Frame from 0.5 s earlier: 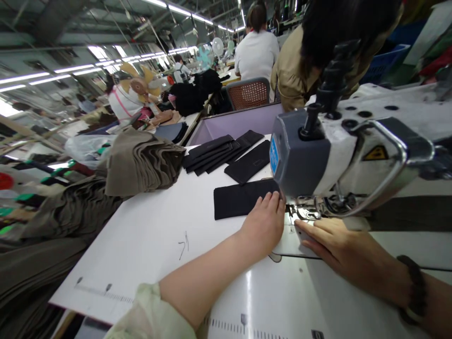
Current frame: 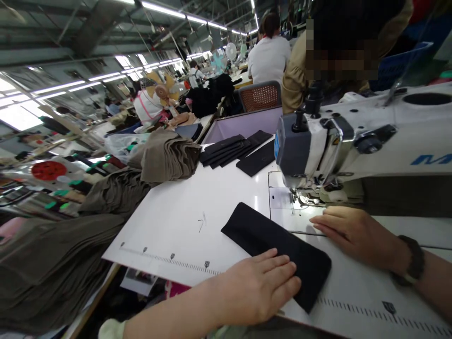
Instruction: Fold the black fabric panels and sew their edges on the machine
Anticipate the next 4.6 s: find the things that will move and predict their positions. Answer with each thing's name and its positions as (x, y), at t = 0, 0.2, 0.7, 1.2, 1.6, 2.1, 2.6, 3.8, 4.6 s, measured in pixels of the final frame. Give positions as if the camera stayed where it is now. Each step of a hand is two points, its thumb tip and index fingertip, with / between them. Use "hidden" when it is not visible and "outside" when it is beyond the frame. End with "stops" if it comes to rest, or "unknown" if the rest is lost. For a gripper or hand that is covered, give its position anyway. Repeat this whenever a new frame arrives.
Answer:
folded black fabric panel: (277, 250) (302, 252) (262, 252) (280, 216) (284, 207) (282, 200) (279, 194) (278, 190) (273, 177)
left hand: (287, 299)/(300, 284) (257, 258)/(284, 245) (260, 236)/(270, 228) (295, 248)/(290, 215) (297, 232)/(295, 203) (297, 226)/(293, 198) (295, 219)/(291, 195) (293, 223)/(289, 223) (288, 204)/(288, 201)
right hand: (318, 225)/(310, 226) (316, 229)/(303, 227) (312, 244)/(305, 248) (312, 245)/(300, 240) (323, 224)/(307, 225) (316, 227)/(301, 225) (315, 222)/(296, 216) (314, 226)/(301, 226) (316, 212)/(298, 205)

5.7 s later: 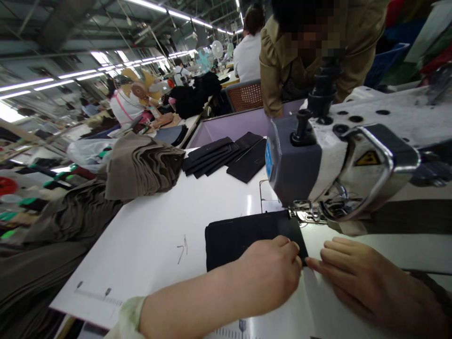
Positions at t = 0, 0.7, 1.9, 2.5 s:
folded black fabric panel: (251, 237) (248, 214) (247, 242) (261, 320)
left hand: (299, 273)/(293, 270) (287, 242)/(288, 237) (273, 272)/(283, 251) (248, 291)/(265, 239)
right hand: (327, 267)/(314, 274) (319, 241)/(296, 232) (327, 237)/(307, 232) (327, 280)/(317, 291)

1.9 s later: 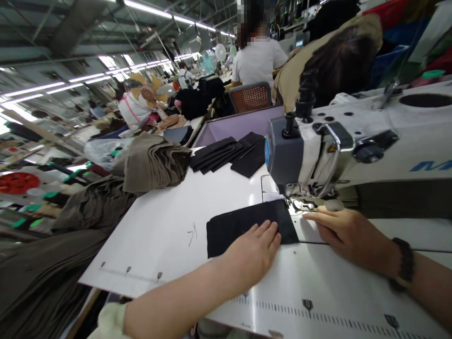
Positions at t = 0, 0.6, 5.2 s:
folded black fabric panel: (249, 227) (259, 275) (230, 167)
left hand: (271, 251)/(280, 235) (249, 257)/(264, 219) (251, 279)/(277, 259)
right hand: (318, 221)/(302, 218) (312, 247)/(306, 260) unknown

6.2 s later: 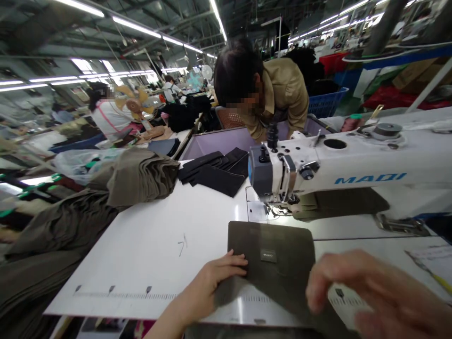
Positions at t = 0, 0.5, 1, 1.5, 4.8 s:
black fabric panel with olive reverse side: (277, 268) (272, 254) (266, 251) (263, 250) hidden
left hand: (237, 289)/(250, 276) (230, 257)/(241, 253) (225, 252)/(236, 241) (226, 250)/(233, 239) unknown
right hand: (342, 302)/(319, 267) (299, 262)/(301, 265) (302, 256)/(299, 253) (299, 251)/(295, 247) unknown

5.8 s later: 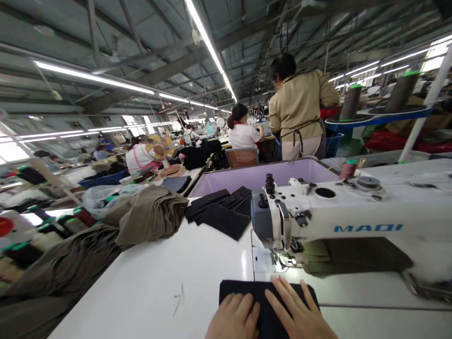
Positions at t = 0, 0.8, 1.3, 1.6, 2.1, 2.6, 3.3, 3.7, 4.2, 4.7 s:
folded black fabric panel: (225, 221) (225, 221) (225, 221) (225, 221) (225, 221) (225, 221) (225, 221) (225, 221) (216, 243) (206, 267)
black fabric panel with olive reverse side: (268, 304) (266, 259) (263, 250) (263, 250) (263, 249) (260, 247) (255, 232) (255, 231) (247, 265) (247, 282)
left hand: (259, 318)/(260, 304) (282, 286)/(273, 257) (279, 277)/(271, 254) (279, 277)/(271, 255) (277, 275)/(270, 254) (279, 285)/(278, 283) (275, 269)/(274, 266) (275, 266)/(274, 263) (289, 301)/(277, 286) (287, 307)/(283, 312)
right hand: (275, 321)/(266, 291) (295, 298)/(285, 286) (291, 290)/(282, 276) (290, 288)/(283, 275) (290, 287)/(283, 275) (290, 293)/(283, 286) (289, 284)/(280, 266) (288, 284)/(280, 267) (290, 281)/(284, 275) (294, 306)/(298, 311)

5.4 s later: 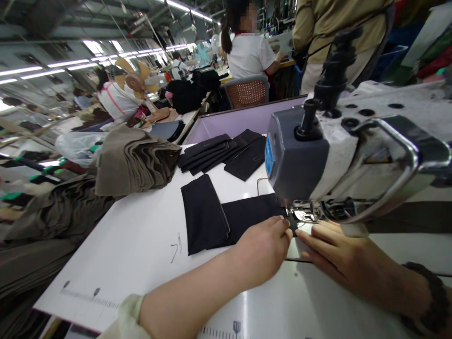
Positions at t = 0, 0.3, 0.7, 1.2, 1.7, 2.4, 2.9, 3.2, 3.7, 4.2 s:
black fabric panel with olive reverse side: (249, 216) (245, 205) (244, 201) (239, 200) (229, 185) (275, 251) (274, 217) (270, 208) stops
left hand: (288, 244)/(288, 242) (287, 230)/(290, 229) (282, 222)/(286, 220) (277, 220)/(281, 206) (204, 184)/(212, 154) (294, 278)/(277, 234) (292, 241)/(278, 204) (290, 234)/(279, 204) (289, 233)/(279, 202) (290, 236)/(282, 211)
right hand: (307, 249)/(296, 238) (304, 246)/(294, 227) (304, 246)/(294, 226) (300, 242)/(292, 228) (307, 244)/(295, 233) (318, 280)/(303, 266) (310, 268)/(295, 251) (303, 259)/(293, 240) (303, 257)/(291, 237) (305, 261)/(294, 242)

